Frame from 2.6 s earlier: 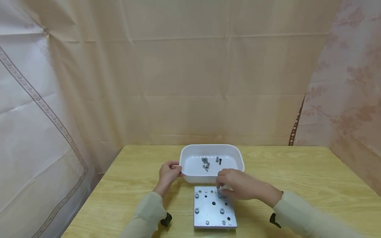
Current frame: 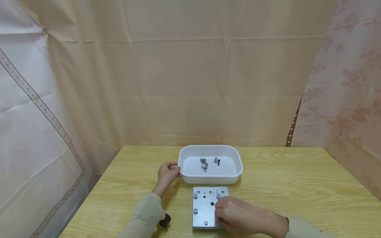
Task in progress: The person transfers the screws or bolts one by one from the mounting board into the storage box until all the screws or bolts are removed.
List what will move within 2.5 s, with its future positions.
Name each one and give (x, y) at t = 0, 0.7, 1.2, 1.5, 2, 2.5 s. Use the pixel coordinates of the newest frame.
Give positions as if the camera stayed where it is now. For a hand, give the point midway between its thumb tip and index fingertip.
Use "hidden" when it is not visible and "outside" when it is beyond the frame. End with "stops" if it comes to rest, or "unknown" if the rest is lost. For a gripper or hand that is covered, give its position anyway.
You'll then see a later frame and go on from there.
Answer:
small silver screw: hidden (222, 205) (219, 184) (218, 178) (217, 166) (215, 158)
right hand: (222, 222) (222, 203) (218, 182) (217, 176) (216, 165) (215, 157)

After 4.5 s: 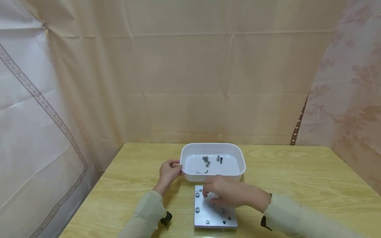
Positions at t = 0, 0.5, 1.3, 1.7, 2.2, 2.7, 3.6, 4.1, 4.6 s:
small silver screw: (208, 222) (207, 220) (207, 222) (207, 221) (207, 221) (207, 216) (208, 186) (212, 174) (213, 165)
right hand: (208, 200) (206, 221) (207, 223) (207, 222) (206, 222) (207, 216) (208, 186) (211, 172) (213, 164)

